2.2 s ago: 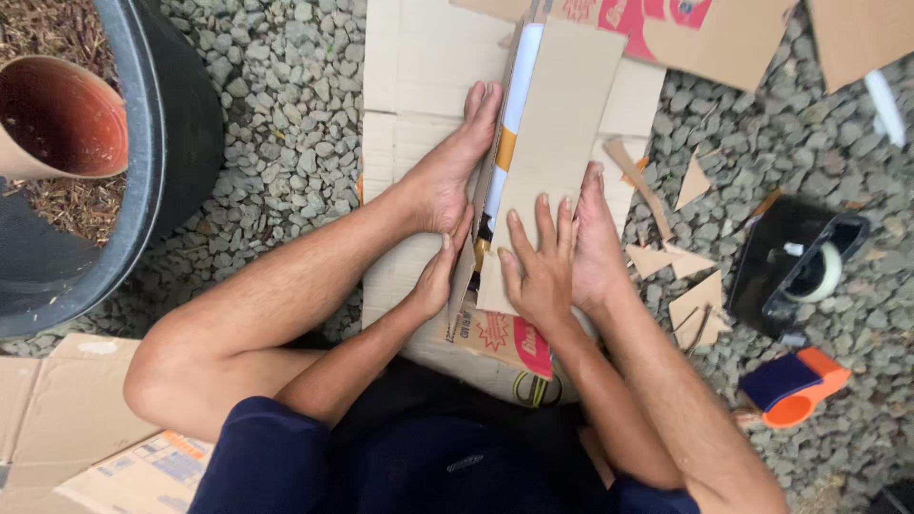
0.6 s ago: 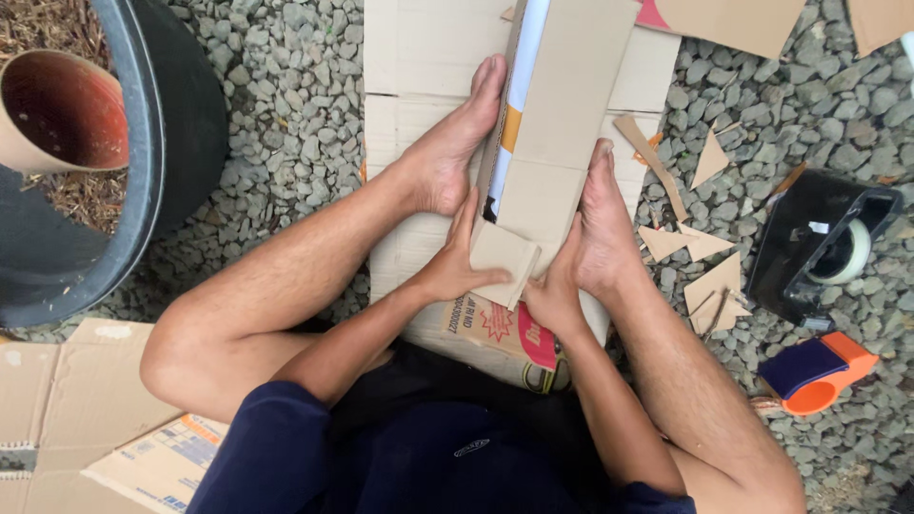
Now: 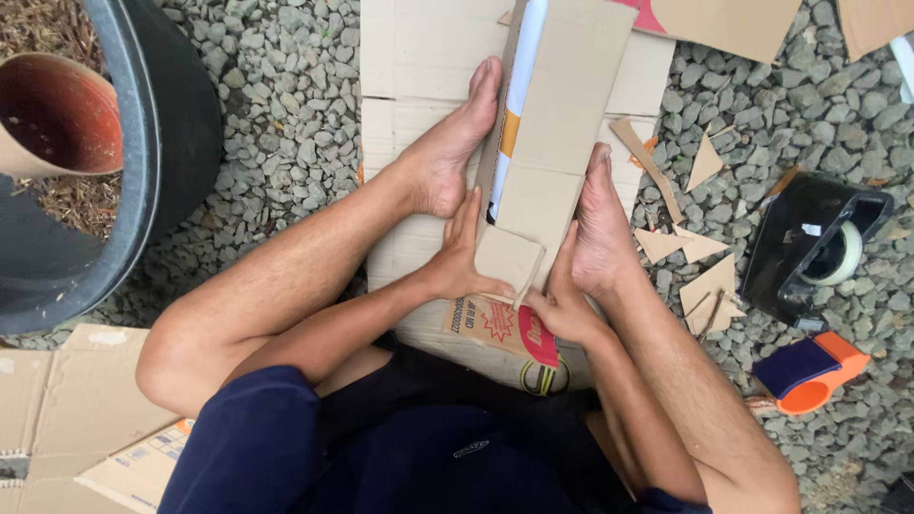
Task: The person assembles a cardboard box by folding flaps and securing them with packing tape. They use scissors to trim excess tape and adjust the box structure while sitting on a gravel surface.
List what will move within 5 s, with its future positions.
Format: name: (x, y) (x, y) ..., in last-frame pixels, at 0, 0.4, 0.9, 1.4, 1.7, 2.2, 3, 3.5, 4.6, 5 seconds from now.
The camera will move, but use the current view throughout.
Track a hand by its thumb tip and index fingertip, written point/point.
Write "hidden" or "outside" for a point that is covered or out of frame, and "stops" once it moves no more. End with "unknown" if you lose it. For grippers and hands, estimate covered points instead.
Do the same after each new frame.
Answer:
left hand: (509, 299)/(470, 191) (522, 271)/(467, 192) (530, 262)/(485, 182) (529, 265)/(475, 172) (525, 274)/(475, 171) (505, 158)/(497, 139) (490, 232)/(481, 205) (485, 214)/(480, 198) (487, 235)/(456, 198) (498, 235)/(462, 198)
right hand: (529, 293)/(580, 226) (526, 284)/(580, 227) (529, 267)/(574, 216) (527, 377)/(530, 299) (548, 333)/(522, 293) (545, 268)/(553, 256) (566, 244)/(577, 219) (568, 240)/(571, 215) (649, 199)/(648, 144) (606, 213)/(629, 147)

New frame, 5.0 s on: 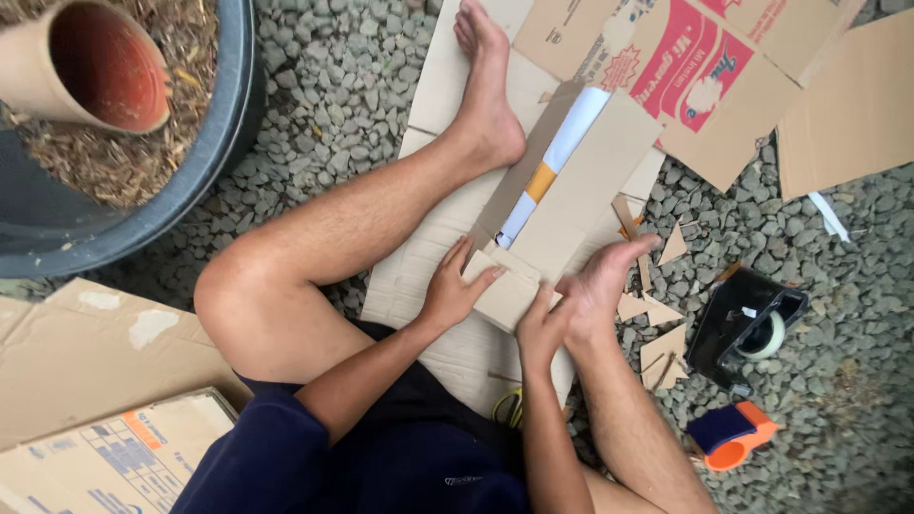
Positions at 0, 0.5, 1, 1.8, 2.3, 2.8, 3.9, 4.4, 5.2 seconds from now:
left hand: (496, 273)/(465, 239) (493, 272)/(468, 236) (486, 268)/(460, 238) (487, 254)/(475, 228) (484, 256)/(470, 232) (466, 247)/(471, 226) (494, 226)/(491, 204) (494, 221)/(499, 193) (486, 298)/(489, 272)
right hand: (620, 251)/(624, 214) (496, 238)/(507, 224) (516, 313)/(560, 303) (527, 292)/(532, 278) (485, 302)/(535, 286) (473, 303)/(500, 274) (468, 306)/(495, 272) (468, 302)/(498, 269) (480, 297)/(508, 265)

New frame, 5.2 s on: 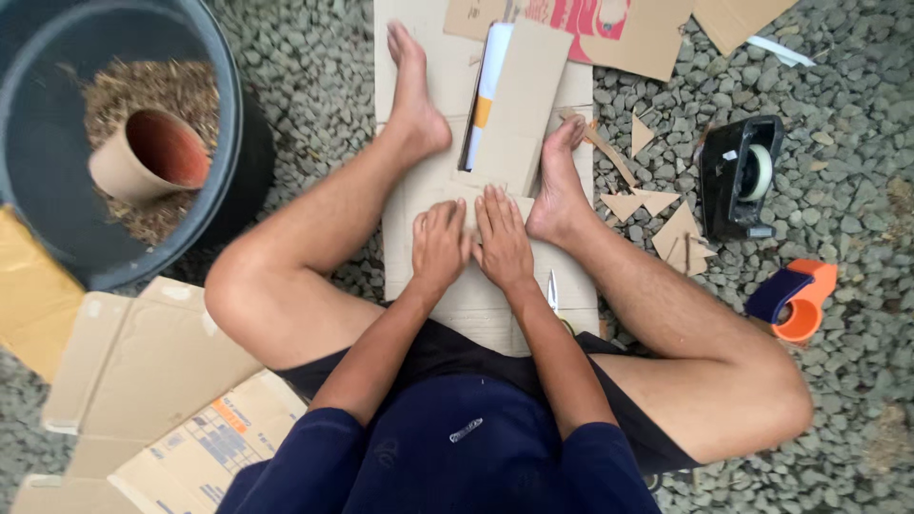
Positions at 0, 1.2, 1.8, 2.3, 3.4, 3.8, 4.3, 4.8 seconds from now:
long cardboard box with white parcel inside: (506, 131) (528, 153) (507, 120) (504, 121) (515, 122) (522, 126) (525, 128) (515, 133)
orange and blue packing tape dispenser: (791, 298) (807, 325) (543, 216) (510, 216) (504, 216) (475, 210) stops
left hand: (471, 229)/(462, 202) (494, 248)/(482, 221) (486, 228)/(476, 203) (459, 218)/(460, 203) (461, 199)/(451, 187) (471, 223)/(447, 194) (472, 242)/(479, 234) (489, 240)/(473, 214)
right hand: (475, 239)/(482, 197) (578, 144)/(507, 145) (524, 229)/(537, 191) (523, 250)/(533, 217) (506, 242)/(515, 210) (485, 233)/(496, 204) stops

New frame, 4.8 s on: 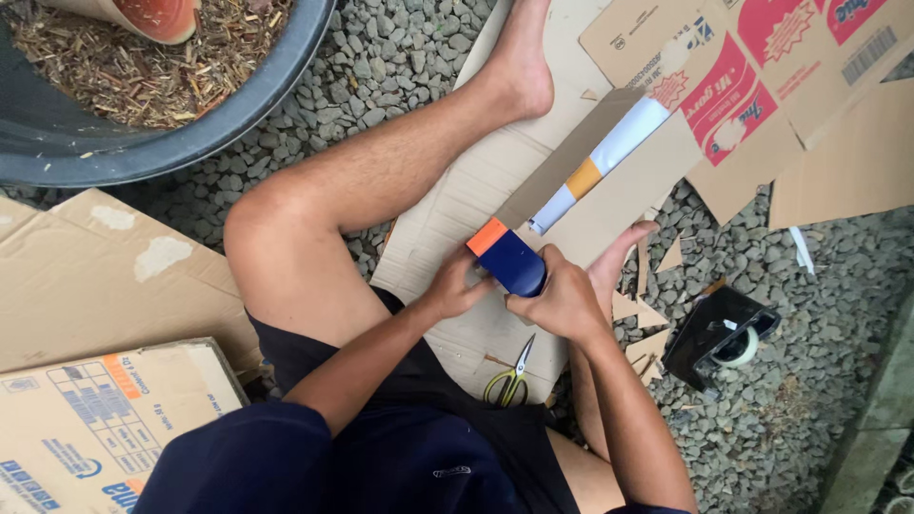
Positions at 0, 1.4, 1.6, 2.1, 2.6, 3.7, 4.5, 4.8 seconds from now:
long cardboard box with white parcel inside: (588, 200) (594, 208) (608, 197) (574, 200) (575, 199) (582, 198) (587, 195) (591, 196)
orange and blue packing tape dispenser: (507, 257) (538, 298) (543, 298) (541, 302) (541, 305) (585, 334) (576, 323) (578, 322)
left hand: (497, 282)/(494, 245) (485, 258)/(494, 218) (556, 260)/(573, 257) (540, 296)/(534, 292) (542, 296)/(539, 294) (545, 284)/(555, 290) (554, 283)/(564, 285) (542, 308)/(557, 305)
right hand: (513, 297)/(536, 271) (541, 342)/(566, 317) (543, 342)/(567, 317) (541, 342)/(563, 304) (544, 343)/(563, 307) (589, 372)/(607, 340) (577, 361)/(597, 332) (573, 359)/(598, 325)

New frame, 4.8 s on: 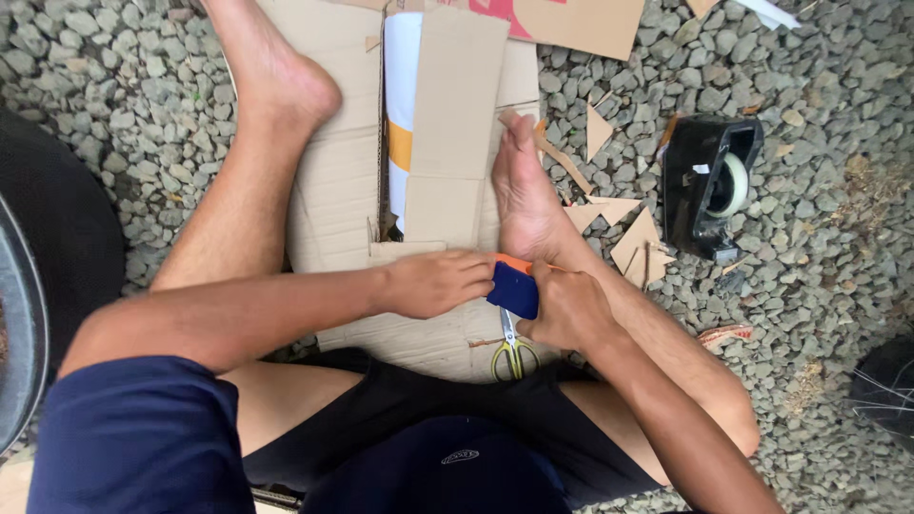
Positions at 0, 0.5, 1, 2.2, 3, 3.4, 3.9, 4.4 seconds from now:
long cardboard box with white parcel inside: (437, 160) (432, 166) (433, 170) (412, 171) (354, 70) stops
orange and blue packing tape dispenser: (516, 286) (542, 303) (502, 271) (751, 436) hidden hidden hidden hidden
red-printed Indomie cardboard carton: (557, 21) (557, 21) (557, 21) (557, 21) (557, 21) outside outside outside
left hand: (466, 299)/(483, 283) (439, 304)/(473, 277) (444, 299)/(478, 273) (493, 296)/(491, 253) outside outside outside outside
right hand: (526, 328)/(541, 273) (559, 350)/(564, 291) (497, 293)/(528, 278) (551, 146)/(525, 114) (552, 38)/outside outside outside outside

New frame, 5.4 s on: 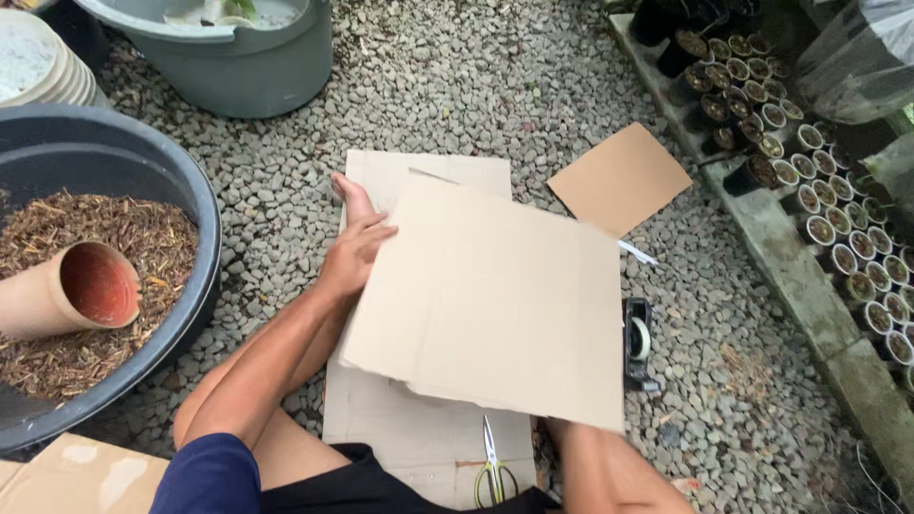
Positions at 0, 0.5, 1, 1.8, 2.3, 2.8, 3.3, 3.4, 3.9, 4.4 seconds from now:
long cardboard box with white parcel inside: (439, 326) (449, 331) (448, 304) (460, 310) (454, 329) (453, 348) (451, 348) (451, 354) (444, 344) (443, 346)
red-printed Indomie cardboard carton: (493, 300) (534, 256) (579, 174) (532, 116) (481, 132) (447, 185) stops
left hand: (385, 254)/(390, 232) (394, 239)/(405, 217) (414, 192)/(414, 189) (396, 152)/(393, 153) (375, 147)/(336, 117) (426, 301)/(410, 288) (423, 299)/(412, 288) (423, 303)/(411, 292) (422, 342)/(406, 324) (415, 346)/(412, 327)
right hand: (559, 363)/(576, 347) (425, 408)/(463, 382) (423, 396)/(458, 376) (476, 407)/(492, 379) (490, 339)/(508, 316) (462, 305)/(479, 284) (452, 304)/(477, 281) (453, 306)/(478, 282) (458, 320)/(472, 304) (440, 321)/(445, 307)

